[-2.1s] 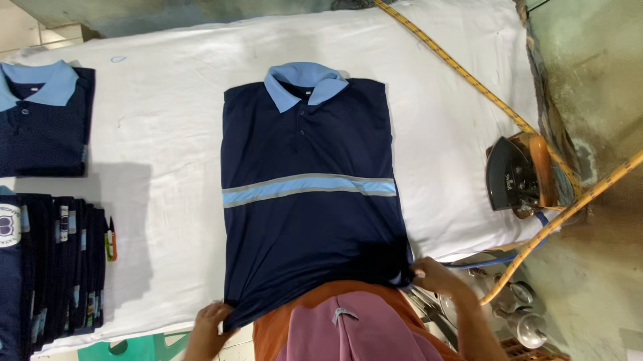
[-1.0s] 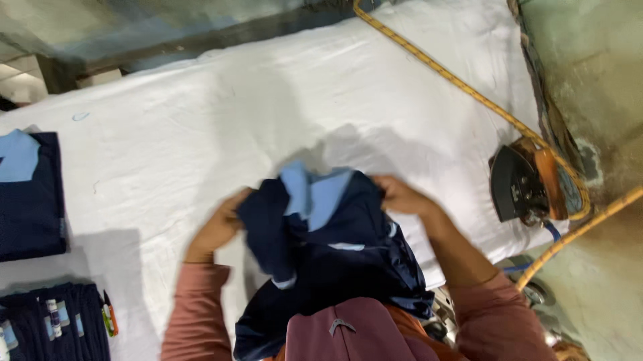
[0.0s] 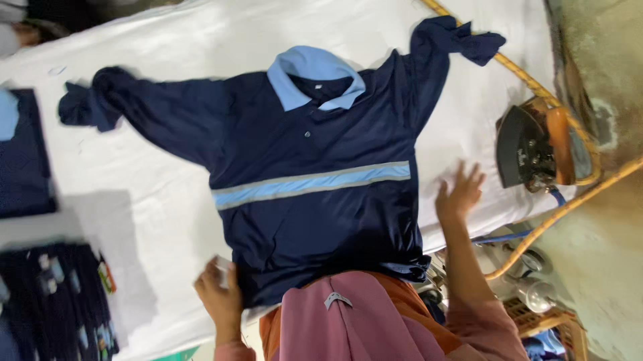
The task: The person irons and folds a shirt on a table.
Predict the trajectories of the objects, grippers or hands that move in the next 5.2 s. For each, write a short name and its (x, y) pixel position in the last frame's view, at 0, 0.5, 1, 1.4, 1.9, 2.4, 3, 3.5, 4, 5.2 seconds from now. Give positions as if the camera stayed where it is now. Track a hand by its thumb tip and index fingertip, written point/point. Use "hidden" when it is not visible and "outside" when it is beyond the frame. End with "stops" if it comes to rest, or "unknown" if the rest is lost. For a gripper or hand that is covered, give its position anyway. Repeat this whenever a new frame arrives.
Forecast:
navy long-sleeved polo shirt with light blue collar and stripe: (316, 183) (317, 187) (319, 192) (319, 192) (322, 201) (331, 196) (329, 197) (323, 191) (328, 194) (322, 195)
left hand: (233, 267)/(214, 259) (234, 317)/(231, 315) (218, 335)/(220, 333) (249, 309)/(239, 312) (213, 268)/(216, 260) (232, 217)/(227, 223) (236, 211)/(222, 213) (205, 184)/(197, 191) (249, 212)/(227, 193) (393, 224)/(391, 190)
right hand: (444, 179)/(464, 159) (418, 277)/(412, 267) (433, 265)/(432, 258) (437, 249)/(439, 262) (432, 186)/(435, 183) (428, 169)/(448, 164) (404, 179)/(417, 153) (409, 180)/(418, 151) (407, 182)/(418, 154) (413, 176)/(425, 150)

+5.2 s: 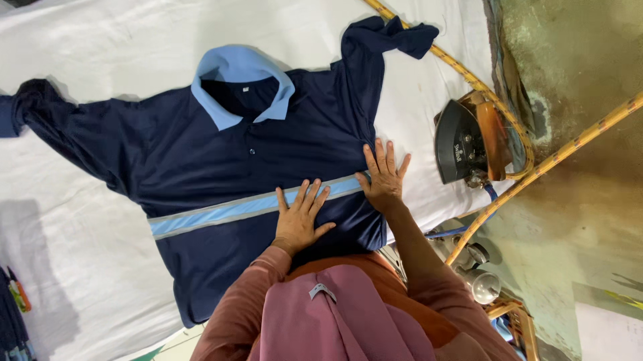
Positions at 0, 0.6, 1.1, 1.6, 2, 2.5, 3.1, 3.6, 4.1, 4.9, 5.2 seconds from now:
navy long-sleeved polo shirt with light blue collar and stripe: (259, 196) (265, 194) (266, 188) (269, 184) (265, 181) (265, 192) (266, 193) (258, 249) (241, 261) (242, 250) (246, 245)
black steam iron with wooden handle: (469, 141) (466, 142) (403, 178) (307, 199) (210, 218) (335, 197) (468, 161) (469, 155) (459, 155) stops
left hand: (335, 223)/(329, 188) (314, 219)/(312, 197) (148, 219)/(144, 229) (161, 212)/(152, 223) (145, 216)/(143, 221) (158, 228)/(162, 223) (154, 220)/(145, 225) (181, 346)/(180, 357) (181, 216)/(151, 210) (213, 184)/(211, 204) (216, 180)/(220, 179)
right hand: (356, 173)/(365, 146) (476, 147)/(499, 124) (412, 201)/(413, 159) (314, 213)/(303, 195) (212, 238)/(200, 224) (346, 217)/(342, 200) (472, 164)/(534, 145) (479, 148)/(537, 142) (208, 198)/(205, 191) (234, 204)/(242, 203) (238, 220)/(249, 224)

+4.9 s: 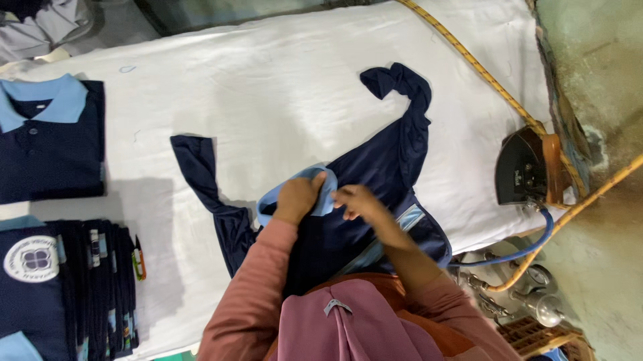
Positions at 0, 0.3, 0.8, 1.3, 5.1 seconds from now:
navy long-sleeved polo shirt with light blue collar and stripe: (337, 236) (340, 231) (323, 242) (332, 240) (303, 151)
left hand: (327, 171)/(314, 192) (323, 171)/(321, 172) (172, 283)/(154, 287) (253, 226)/(244, 224) (152, 83)/(157, 71)
right hand: (332, 194)/(334, 196) (335, 208)/(341, 214) (374, 151)/(374, 148) (392, 160)/(390, 159) (205, 256)/(200, 251)

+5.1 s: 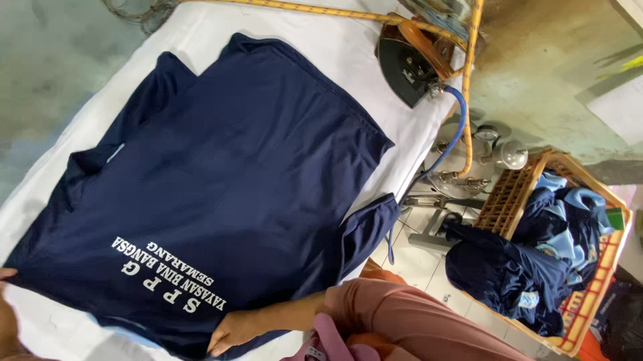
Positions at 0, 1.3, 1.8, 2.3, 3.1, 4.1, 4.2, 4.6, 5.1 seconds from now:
navy long-sleeved polo shirt with light blue collar and stripe: (226, 196) (231, 191) (237, 190) (245, 188) (239, 185) (224, 193) (222, 189) (228, 193) (221, 194)
right hand: (214, 355)/(209, 352) (386, 149)/(379, 135) (390, 140)/(390, 134) (366, 139)/(362, 121) (349, 136)/(341, 114) (294, 125)/(283, 104) stops

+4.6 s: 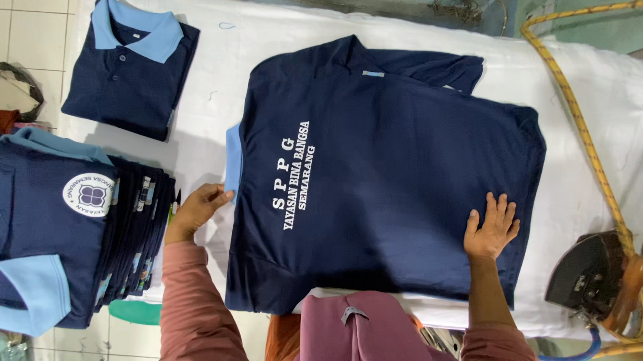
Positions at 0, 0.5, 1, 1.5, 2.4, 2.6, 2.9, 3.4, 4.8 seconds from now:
navy long-sleeved polo shirt with light blue collar and stripe: (382, 186) (381, 183) (367, 176) (371, 158) (382, 150) (383, 153) (375, 140) (398, 141) (408, 168)
left hand: (237, 190)/(232, 193) (277, 180)/(260, 156) (245, 77)/(237, 87) (262, 67)/(259, 57) (275, 29)/(256, 44) (284, 47)/(268, 53) (265, 29)/(249, 32) (362, 102)/(357, 81) (412, 293)/(436, 266)
right hand: (473, 211)/(489, 194) (472, 211)/(488, 195) (474, 93)/(487, 88) outside (536, 106)/(537, 117) (530, 104)/(531, 110) (554, 83)/(549, 95) (509, 116)/(522, 97) (506, 290)/(504, 296)

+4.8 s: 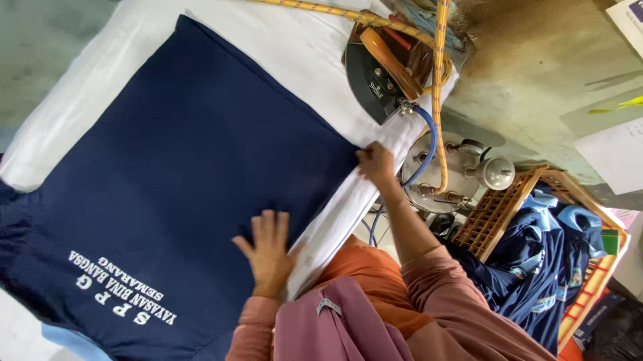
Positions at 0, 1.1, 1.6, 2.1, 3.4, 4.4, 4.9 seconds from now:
navy long-sleeved polo shirt with light blue collar and stripe: (171, 196) (182, 214) (180, 203) (172, 217) (171, 218) (177, 218) (196, 199)
left hand: (302, 245)/(283, 215) (314, 242)/(307, 219) (292, 237)/(284, 218) (118, 320)/(80, 329) outside outside outside
right hand: (353, 155)/(361, 156) (200, 23)/(204, 21) (218, 119)/(207, 89) (263, 142)/(260, 112) (258, 144)/(258, 114) (328, 173)/(335, 143) (354, 138)/(357, 126)

